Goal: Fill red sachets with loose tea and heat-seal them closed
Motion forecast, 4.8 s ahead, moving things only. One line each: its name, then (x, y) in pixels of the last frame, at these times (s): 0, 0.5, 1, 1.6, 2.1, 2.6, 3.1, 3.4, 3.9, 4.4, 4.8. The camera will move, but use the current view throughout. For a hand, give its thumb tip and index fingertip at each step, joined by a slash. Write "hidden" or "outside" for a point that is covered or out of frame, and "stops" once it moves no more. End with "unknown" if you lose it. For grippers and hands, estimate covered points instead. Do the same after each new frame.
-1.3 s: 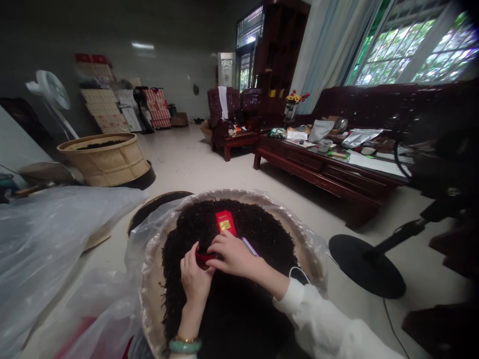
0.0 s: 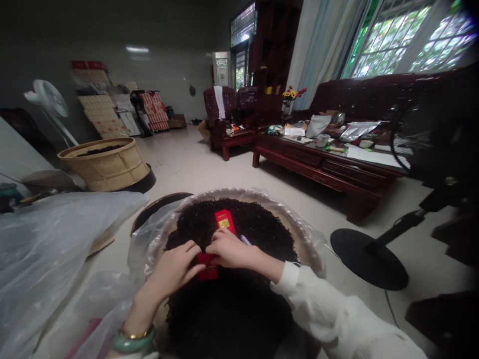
red sachet with gold label: (207, 266) (204, 261) (214, 263) (223, 273) (217, 266) (205, 268) (210, 273) (213, 276) (216, 281) (218, 282) (223, 292)
left hand: (200, 260)/(198, 260) (207, 277)/(208, 255) (217, 277)/(216, 260) (231, 276)/(223, 255) (227, 275)/(219, 260) (212, 271)/(202, 256) (222, 274)/(211, 263) (221, 270)/(211, 263) (213, 264)/(211, 256) (210, 263)/(209, 261) (221, 272)/(220, 265)
right hand: (211, 264)/(215, 261) (207, 262)/(207, 261) (213, 264)/(214, 252) (228, 271)/(224, 264) (228, 261)/(221, 257) (232, 252)/(224, 251) (213, 275)/(214, 270) (216, 269)/(218, 266) (214, 263)/(215, 258) (217, 261)/(218, 260) (218, 271)/(220, 271)

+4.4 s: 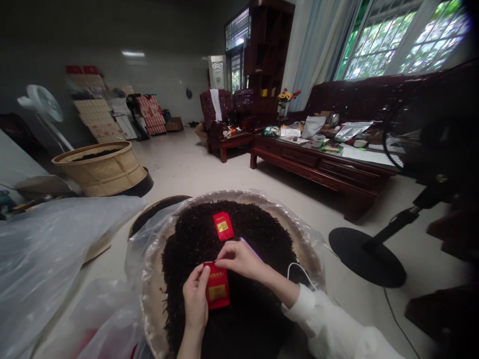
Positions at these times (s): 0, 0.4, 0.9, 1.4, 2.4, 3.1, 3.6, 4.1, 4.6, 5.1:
red sachet with gold label: (217, 286) (222, 296) (220, 293) (223, 297) (226, 302) (227, 302) (225, 294) (226, 298) (224, 291) (227, 305)
purple heat sealer: (251, 249) (251, 249) (248, 256) (238, 261) (229, 268) (229, 268) (232, 261) (231, 264) (247, 262) (246, 251)
left hand: (208, 268)/(208, 265) (220, 275)/(219, 269) (228, 277)/(225, 269) (233, 280)/(231, 272) (222, 266)/(224, 264) (223, 266)/(224, 264) (235, 276)/(228, 272) (235, 273)/(229, 270) (223, 262)/(225, 264) (219, 266)/(224, 277)
right hand: (215, 265)/(216, 264) (217, 275)/(219, 275) (254, 265)/(248, 244) (244, 270)/(234, 256) (228, 272)/(227, 268) (229, 272)/(228, 269) (234, 264)/(231, 260) (231, 267)/(228, 263) (239, 258)/(240, 251) (228, 268)/(233, 274)

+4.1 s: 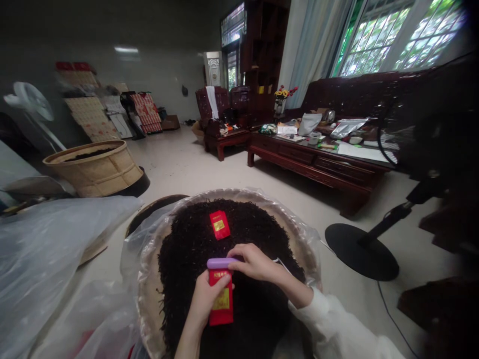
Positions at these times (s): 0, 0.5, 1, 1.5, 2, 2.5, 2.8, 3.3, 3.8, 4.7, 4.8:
purple heat sealer: (226, 264) (242, 261) (241, 250) (241, 250) (246, 251) (268, 243) stops
stack of flat red sachets: (219, 224) (219, 224) (219, 224) (219, 224) (219, 224) (219, 224) (219, 224) (232, 210) (239, 213) stops
left hand: (230, 272)/(225, 270) (218, 262)/(221, 264) (214, 266)/(220, 277) (199, 264)/(204, 259) (218, 285)/(205, 255) (211, 339)/(204, 275) (211, 312)/(199, 267) (218, 261)/(207, 235) (198, 338)/(184, 285) (200, 349)/(191, 287) outside/(195, 297)
right hand: (226, 266)/(224, 263) (235, 257)/(236, 250) (224, 268)/(228, 273) (200, 269)/(194, 264) (243, 255)/(243, 233) (235, 246)/(236, 226) (225, 234)/(231, 222) (240, 217)/(239, 206) (251, 307)/(247, 248) (251, 308)/(243, 249) (257, 323)/(243, 260)

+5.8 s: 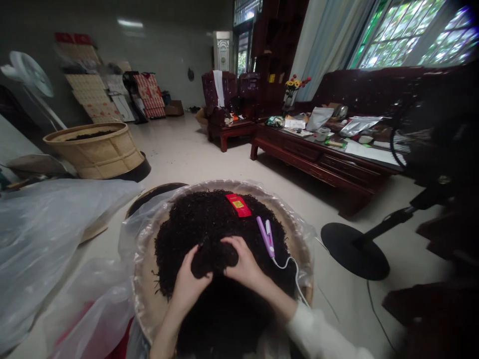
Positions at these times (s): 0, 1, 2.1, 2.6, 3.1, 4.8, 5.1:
red sachet with gold label: hidden hidden hidden (233, 203) (216, 230) (214, 269) (200, 266)
left hand: (206, 270)/(200, 247) (210, 251)/(197, 232) (211, 258)/(209, 240) (211, 254)/(212, 244) (215, 238)/(216, 237) (208, 277)/(213, 256) (200, 270)/(195, 251)
right hand: (223, 271)/(219, 244) (216, 254)/(216, 224) (233, 209)/(237, 205) (233, 213)/(242, 205) (226, 242)/(227, 228) (211, 264)/(203, 273) (220, 223)/(208, 232)

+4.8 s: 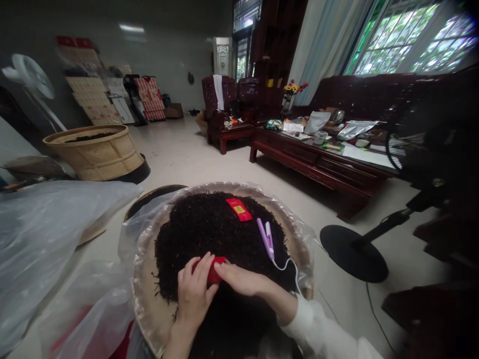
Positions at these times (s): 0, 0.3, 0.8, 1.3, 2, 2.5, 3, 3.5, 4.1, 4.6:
red sachet with gold label: (216, 269) (201, 266) (198, 261) (198, 257) (204, 251) (207, 254) (213, 257) (211, 257) (199, 257) (199, 256)
left hand: (210, 278)/(214, 257) (201, 271)/(196, 252) (202, 264)/(194, 249) (203, 261)/(194, 245) (206, 257)/(199, 240) (208, 258)/(204, 240) (211, 262)/(209, 246) (209, 263)/(208, 246) (203, 261)/(195, 244) (203, 260)/(194, 243)
right hand: (212, 264)/(205, 274) (222, 224)/(209, 233) (222, 239)/(213, 228) (224, 234)/(219, 230) (211, 242)/(205, 234) (211, 249)/(211, 251) (207, 253)/(210, 262) (207, 253)/(206, 266) (221, 263)/(212, 242) (225, 244)/(221, 232)

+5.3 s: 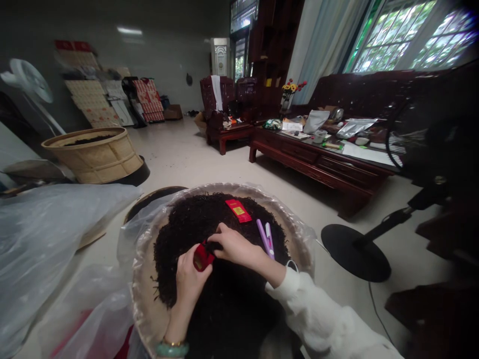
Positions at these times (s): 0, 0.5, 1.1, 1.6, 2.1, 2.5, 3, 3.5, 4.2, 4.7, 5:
red sachet with gold label: (203, 257) (201, 259) (202, 259) (208, 256) (212, 258) (212, 258) (212, 253) (202, 261) (204, 259) stops
left hand: (206, 261)/(199, 245) (207, 262)/(199, 246) (207, 262)/(198, 246) (211, 265)/(205, 253) (210, 265)/(205, 252) (209, 267)/(208, 255) (213, 260)/(204, 242) (205, 260)/(197, 244) (205, 262)/(201, 244) (206, 257)/(199, 241) (209, 257)/(199, 240)
right hand: (215, 254)/(207, 245) (207, 260)/(204, 249) (206, 255)/(207, 258) (214, 240)/(219, 247) (216, 246)/(217, 242) (211, 261)/(212, 261) (211, 243)/(219, 260) (230, 246)/(220, 232) (232, 242)/(228, 237) (215, 244)/(210, 236) (216, 246)/(213, 246)

